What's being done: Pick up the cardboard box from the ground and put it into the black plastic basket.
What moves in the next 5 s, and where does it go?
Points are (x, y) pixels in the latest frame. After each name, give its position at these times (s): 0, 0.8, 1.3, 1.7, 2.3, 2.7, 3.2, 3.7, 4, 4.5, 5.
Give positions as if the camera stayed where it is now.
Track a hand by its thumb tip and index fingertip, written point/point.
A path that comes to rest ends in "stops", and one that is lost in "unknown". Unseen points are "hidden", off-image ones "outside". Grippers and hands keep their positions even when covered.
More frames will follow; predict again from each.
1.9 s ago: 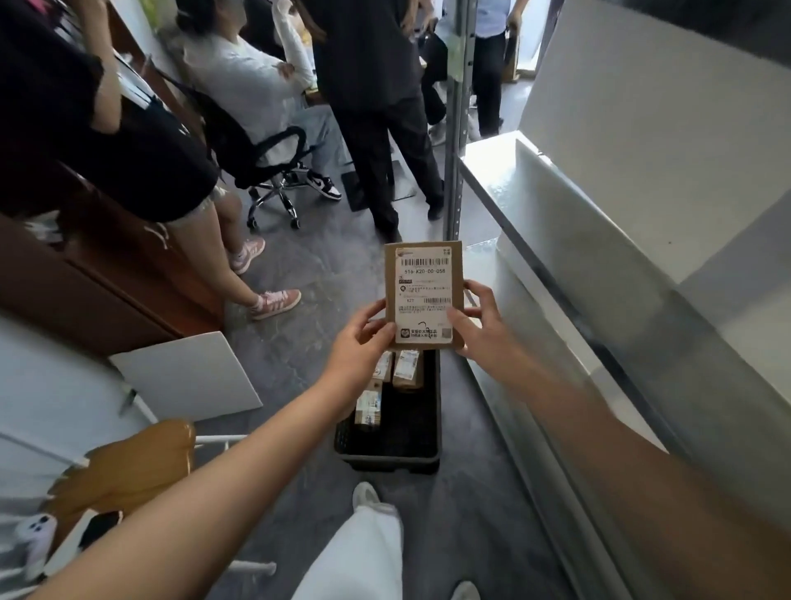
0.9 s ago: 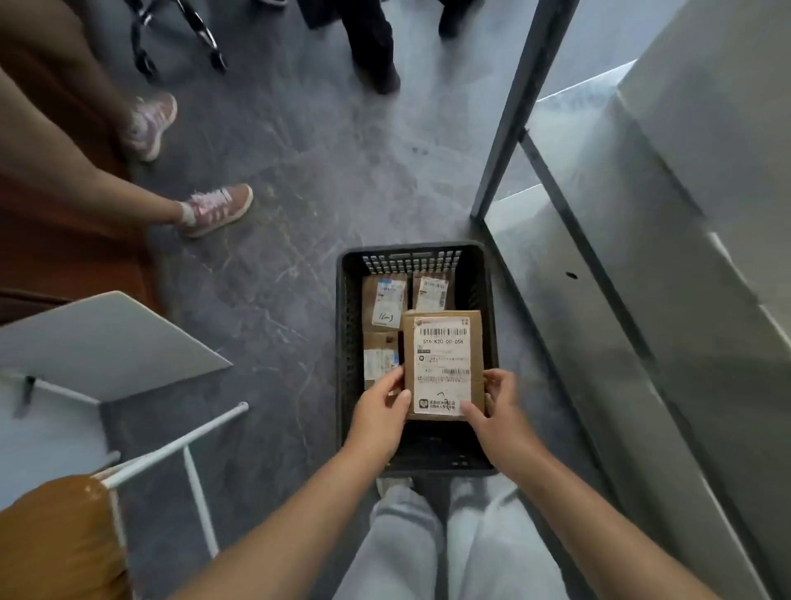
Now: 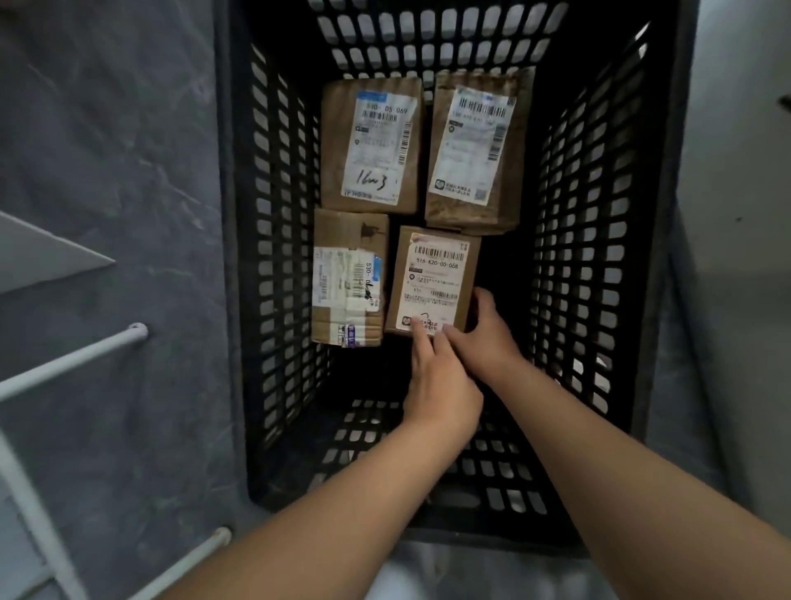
cardboard box with large printed label: (433, 282) (433, 301) stops

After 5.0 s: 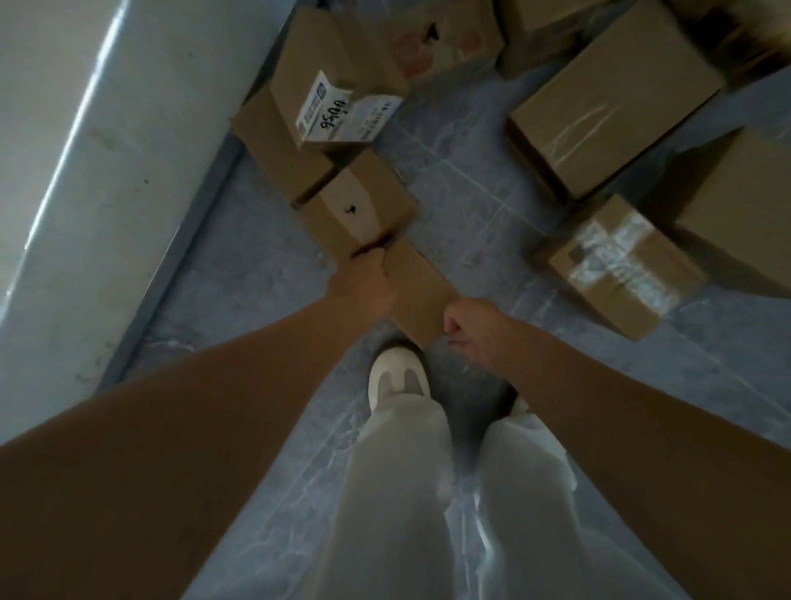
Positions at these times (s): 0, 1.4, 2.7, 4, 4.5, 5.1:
small cardboard box with handwritten characters on label: (414, 291) hidden hidden outside outside outside

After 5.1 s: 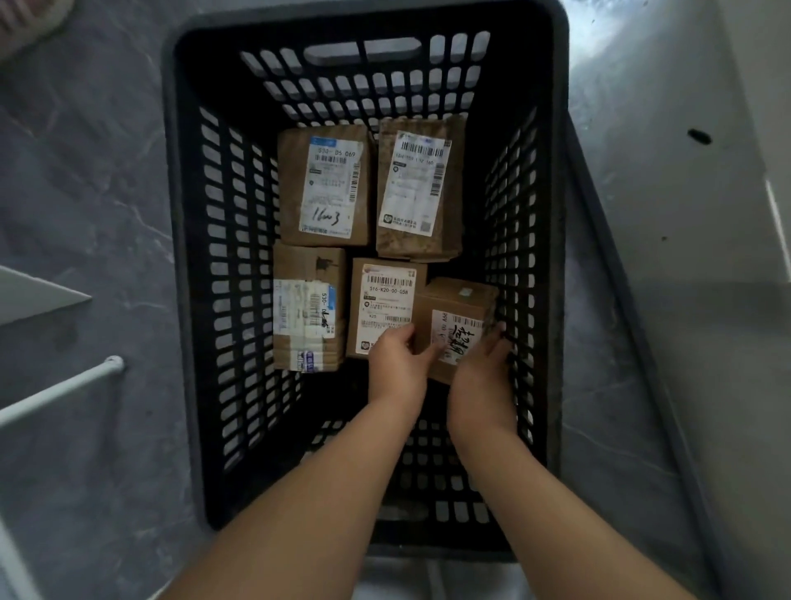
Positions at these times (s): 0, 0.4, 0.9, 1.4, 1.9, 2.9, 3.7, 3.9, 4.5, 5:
small cardboard box with handwritten characters on label: (455, 327) (459, 321) (455, 326) (458, 291) stops
left hand: (445, 342)/(433, 331) (436, 336)/(428, 330) (432, 302)/(438, 283) (433, 385)/(439, 396) (420, 311)/(427, 299) unknown
right hand: (471, 357)/(524, 324) (455, 403)/(493, 343) (440, 379)/(474, 318) (437, 390)/(449, 364) (436, 325)/(436, 310) unknown

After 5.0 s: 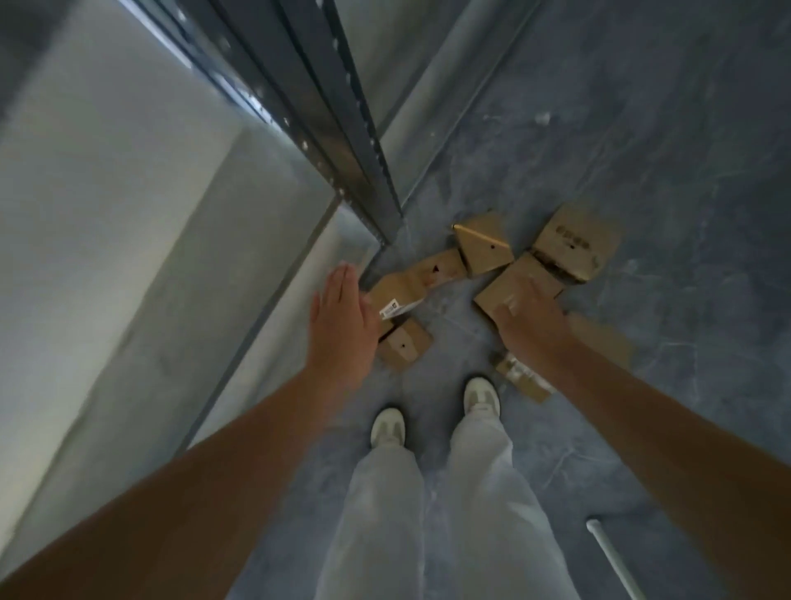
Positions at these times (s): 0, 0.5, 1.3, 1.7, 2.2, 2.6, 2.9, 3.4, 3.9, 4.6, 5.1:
cardboard box with label marked 9500: (395, 296) (397, 292) (419, 185) outside hidden hidden hidden outside outside outside outside
left hand: (359, 295)/(349, 259) (385, 311)/(377, 301) (369, 173)/(376, 137) unknown
right hand: (503, 303)/(514, 274) (443, 302)/(448, 297) (455, 156)/(435, 191) unknown

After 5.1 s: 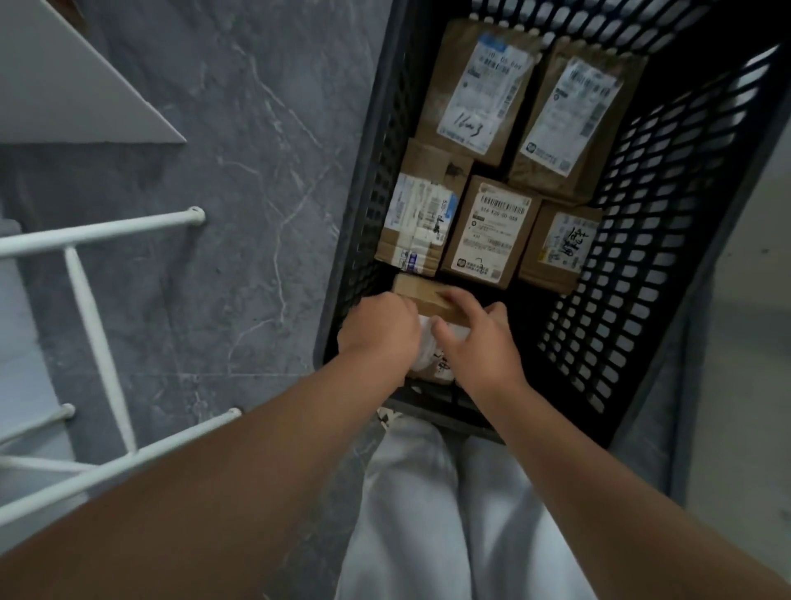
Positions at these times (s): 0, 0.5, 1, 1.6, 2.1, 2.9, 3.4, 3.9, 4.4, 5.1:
cardboard box with label marked 9500: (430, 328) (412, 297) (400, 298) hidden hidden hidden hidden hidden hidden hidden
left hand: (392, 292)/(390, 320) (409, 308)/(380, 279) (422, 319)/(412, 278) unknown
right hand: (435, 312)/(443, 284) (421, 295)/(434, 286) (434, 329)/(421, 318) unknown

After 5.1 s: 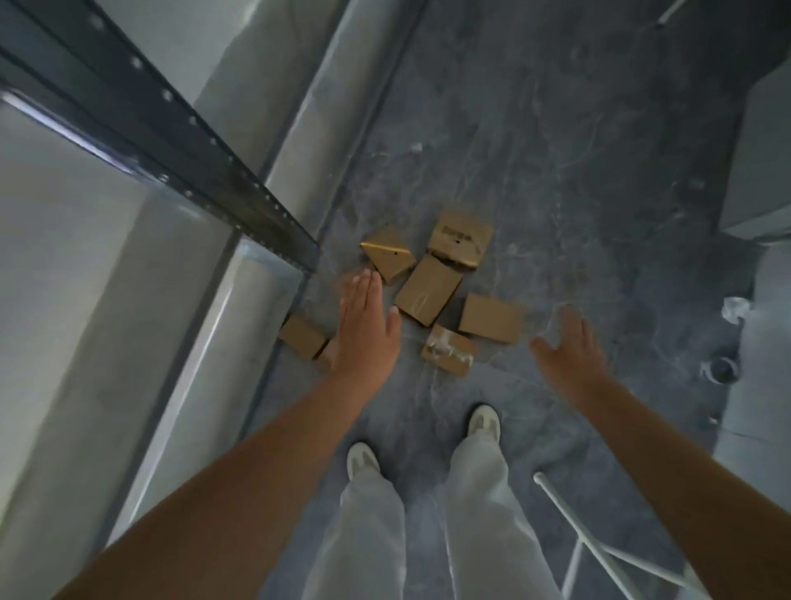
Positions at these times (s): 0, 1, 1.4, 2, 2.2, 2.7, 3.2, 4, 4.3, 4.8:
taped cardboard box with red stripe: (449, 350) (441, 342) (388, 179) hidden hidden hidden hidden hidden hidden hidden
left hand: (390, 304)/(372, 270) (412, 330)/(410, 327) (312, 192)/(332, 182) unknown
right hand: (532, 339)/(559, 310) (467, 324)/(462, 339) (461, 99)/(441, 152) unknown

